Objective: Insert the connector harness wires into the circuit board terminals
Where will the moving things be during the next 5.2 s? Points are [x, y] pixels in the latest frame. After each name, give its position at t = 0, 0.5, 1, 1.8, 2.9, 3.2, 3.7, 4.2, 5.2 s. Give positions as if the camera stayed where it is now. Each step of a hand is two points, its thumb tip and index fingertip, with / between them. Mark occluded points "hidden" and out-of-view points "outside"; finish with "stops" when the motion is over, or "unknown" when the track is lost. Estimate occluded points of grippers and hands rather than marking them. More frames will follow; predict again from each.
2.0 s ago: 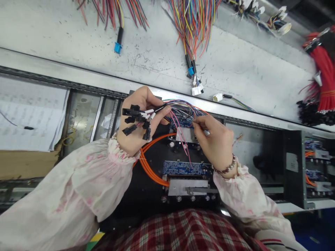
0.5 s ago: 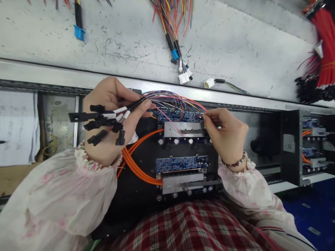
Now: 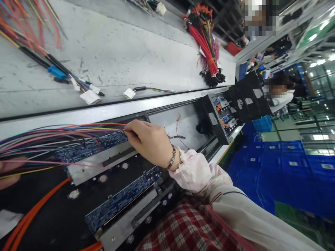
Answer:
wire harness with black connectors: [26, 142] outside outside outside outside stops
small white connector harness: [140, 89] [140, 89] [140, 89] [140, 89] [104, 194] [88, 203] outside [15, 235] [13, 236]
right hand: [128, 131]/[125, 134] [115, 145]/[116, 143] [63, 160]/[56, 162] [3, 165]/outside unknown

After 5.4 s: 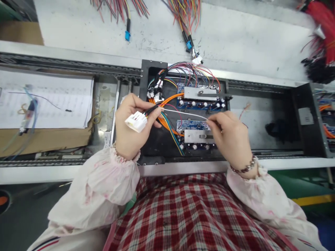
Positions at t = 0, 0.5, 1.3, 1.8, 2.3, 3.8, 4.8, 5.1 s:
right hand: [204, 123]/[202, 125] [200, 122]/[199, 123] [200, 123]/[200, 124] [191, 127]/[193, 125] [185, 125]/[184, 125] [189, 128]/[186, 127] [183, 133]/[185, 131] [183, 126]/[181, 125]

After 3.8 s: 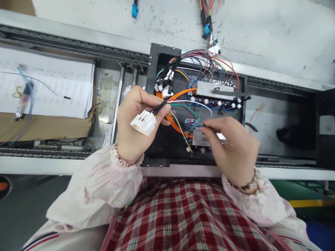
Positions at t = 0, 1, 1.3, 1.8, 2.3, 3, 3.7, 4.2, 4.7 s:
small white connector harness: [160, 107] [162, 109] [164, 111] [165, 111] [166, 113] [169, 115] hidden hidden hidden
blue connector harness: [136, 4] [136, 4] [136, 4] [136, 4] [136, 4] [136, 4] outside outside [183, 59]
left hand: [179, 110]/[160, 108] [179, 109]/[160, 110] [180, 113]/[163, 111] [178, 112]/[162, 111] [180, 116]/[166, 114] [170, 117]/[166, 117] [120, 2]/[134, 21] outside [190, 38]/[167, 31]
right hand: [202, 131]/[198, 130] [193, 135]/[195, 133] [195, 128]/[194, 127] [192, 126]/[191, 126] [198, 134]/[195, 132] [191, 128]/[190, 127] [230, 128]/[230, 122] unknown

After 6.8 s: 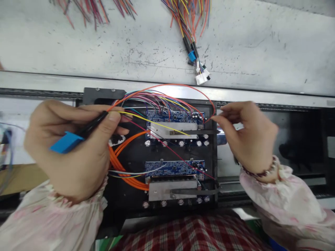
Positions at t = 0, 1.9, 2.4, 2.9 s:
blue connector harness: [102, 117] [90, 109] [90, 109] hidden
right hand: [211, 119]/[213, 114] [215, 125]/[212, 123] [214, 124]/[212, 122] [220, 146]/[216, 144]

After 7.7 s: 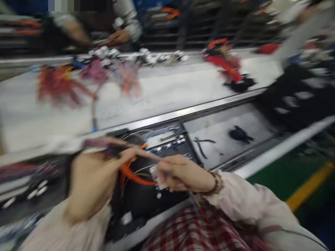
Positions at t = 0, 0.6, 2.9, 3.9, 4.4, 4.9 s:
large white connector harness: [126, 149] [129, 141] [114, 143] stops
left hand: [135, 153]/[131, 152] [139, 141]/[131, 140] [127, 136]/[121, 140] [128, 138]/[118, 141] [126, 137]/[115, 141] [126, 137]/[114, 141]
right hand: [153, 166]/[158, 184] [143, 140]/[148, 145] [168, 145]/[167, 146] [152, 138]/[154, 139] [142, 135]/[141, 136] [147, 137]/[150, 137]

